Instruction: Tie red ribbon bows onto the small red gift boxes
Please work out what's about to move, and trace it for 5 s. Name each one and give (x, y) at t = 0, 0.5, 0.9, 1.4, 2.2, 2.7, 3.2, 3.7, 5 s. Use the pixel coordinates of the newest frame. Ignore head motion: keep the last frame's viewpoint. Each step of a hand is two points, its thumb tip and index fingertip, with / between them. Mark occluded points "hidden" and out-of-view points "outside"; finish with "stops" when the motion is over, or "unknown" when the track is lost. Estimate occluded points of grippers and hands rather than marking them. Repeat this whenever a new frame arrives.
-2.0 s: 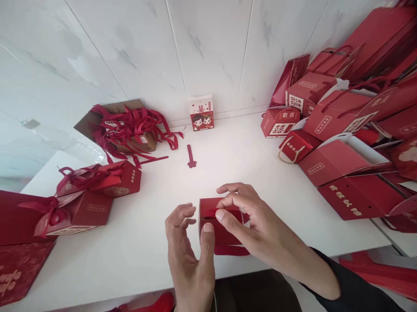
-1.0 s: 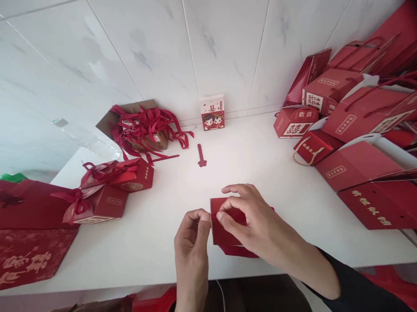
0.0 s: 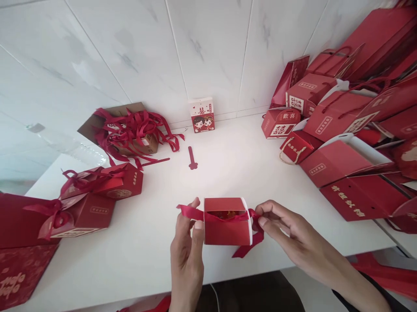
small red gift box with gold characters: (227, 222) (226, 223) (238, 232) (237, 228) (250, 232) (249, 232) (250, 233) (251, 231) (245, 229)
red satin ribbon: (218, 217) (220, 216) (217, 206) (214, 210) (231, 201) (246, 213) (234, 216) (240, 216) (238, 223)
left hand: (200, 219)/(200, 204) (223, 223)/(222, 213) (217, 217)/(227, 209) (221, 212)/(231, 216) (236, 203)/(242, 223) (234, 204)/(245, 213) (232, 211)/(238, 208) (233, 214)/(237, 212) (218, 224)/(222, 212)
right hand: (256, 216)/(253, 226) (247, 210)/(244, 221) (247, 210)/(237, 223) (251, 206)/(259, 225) (244, 182)/(236, 170) (253, 211)/(260, 224) (243, 212)/(241, 217) (249, 202)/(245, 209) (266, 215)/(272, 229)

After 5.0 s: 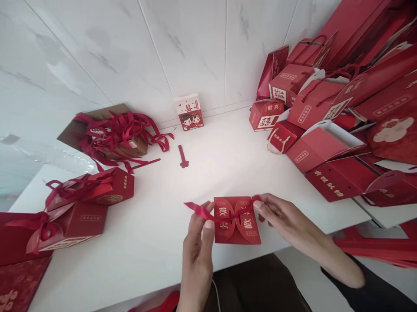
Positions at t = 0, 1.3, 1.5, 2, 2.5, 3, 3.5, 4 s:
small red gift box with gold characters: (236, 221) (243, 231) (241, 232) (243, 236) (234, 231) (236, 232) (238, 230) (240, 235)
red satin ribbon: (229, 217) (236, 207) (234, 211) (241, 217) (232, 222) (230, 216) (231, 215) (231, 210)
left hand: (210, 219)/(214, 208) (232, 222)/(234, 202) (231, 220)/(239, 212) (244, 227)/(242, 206) (217, 217)/(220, 218) (230, 220)/(237, 215) (227, 222)/(237, 216) (233, 212)/(240, 212)
right hand: (255, 206)/(262, 218) (247, 209)/(240, 214) (246, 211)/(238, 213) (248, 210)/(246, 210) (256, 209)/(253, 208) (243, 220)/(229, 213) (243, 210)/(237, 212) (243, 215)/(233, 214)

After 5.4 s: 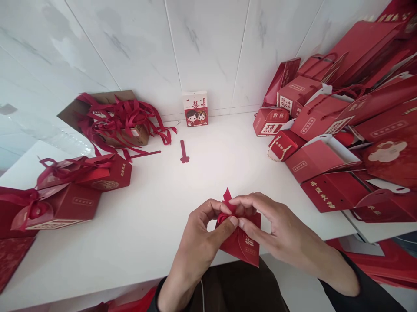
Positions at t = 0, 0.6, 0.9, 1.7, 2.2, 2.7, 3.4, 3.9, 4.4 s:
red satin ribbon: (229, 212) (235, 217) (235, 218) (235, 219) (233, 219) (233, 219) (236, 224) stops
left hand: (238, 216)/(232, 218) (229, 223)/(234, 221) (230, 223)/(237, 216) (227, 224)/(238, 229) (225, 223)/(230, 218) (225, 222)/(230, 215) (224, 230)/(234, 229) (224, 231)/(233, 231) (225, 231)/(235, 233)
right hand: (241, 220)/(229, 205) (241, 214)/(234, 215) (240, 217)/(234, 215) (238, 213)/(236, 222) (238, 217)/(231, 219) (238, 215)/(236, 222) (243, 216)/(247, 226) (242, 220)/(247, 228) (243, 219)/(246, 222)

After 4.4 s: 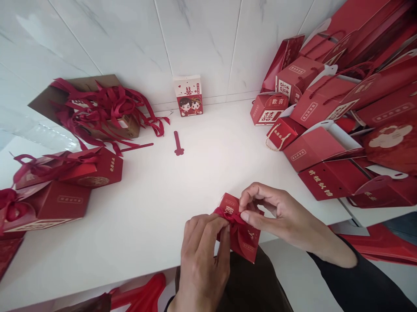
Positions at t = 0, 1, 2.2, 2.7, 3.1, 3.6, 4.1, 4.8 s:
red satin ribbon: (234, 219) (236, 220) (239, 219) (236, 222) (236, 223) (237, 220) (240, 220) (245, 221)
left hand: (222, 225)/(231, 227) (223, 223)/(235, 224) (213, 237)/(221, 244) (202, 246)/(207, 253) (219, 241)/(220, 222) (221, 234)/(227, 232) (219, 237)/(225, 232) (215, 257)/(206, 217)
right hand: (241, 212)/(243, 215) (242, 217)/(238, 218) (250, 201)/(250, 207) (255, 198)/(254, 204) (241, 205)/(241, 207) (242, 198)/(246, 206) (249, 197)/(242, 191) unknown

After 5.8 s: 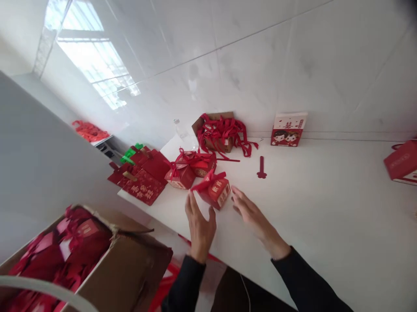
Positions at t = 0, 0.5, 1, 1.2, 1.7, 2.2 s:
small red gift box with gold characters: (214, 191) (202, 188) (199, 187) stops
red satin ribbon: (210, 180) (198, 176) stops
left hand: (213, 209)/(198, 190) (215, 211)/(211, 195) (213, 193)/(221, 186) (221, 198)/(229, 192) (226, 195)/(233, 190) (280, 215)/(273, 185)

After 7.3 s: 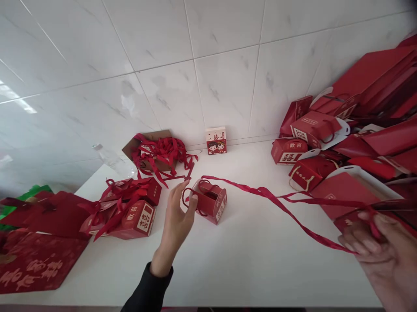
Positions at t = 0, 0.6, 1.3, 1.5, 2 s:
red gift box with rope handles: (210, 201) (213, 218) (217, 220) stops
long red satin ribbon: (267, 193) (255, 211) (255, 211) (245, 207) (174, 178)
red satin ribbon: (336, 203) (318, 222) (314, 223) (307, 237) (307, 233)
left hand: (194, 195)/(190, 183) (205, 235)/(198, 218) (202, 185)/(201, 182) (206, 184)/(203, 180) (200, 182)/(199, 175)
right hand: (359, 210)/(362, 236) (326, 219)/(329, 206) (294, 233)/(292, 230) (305, 240)/(303, 240) (302, 235)/(303, 238)

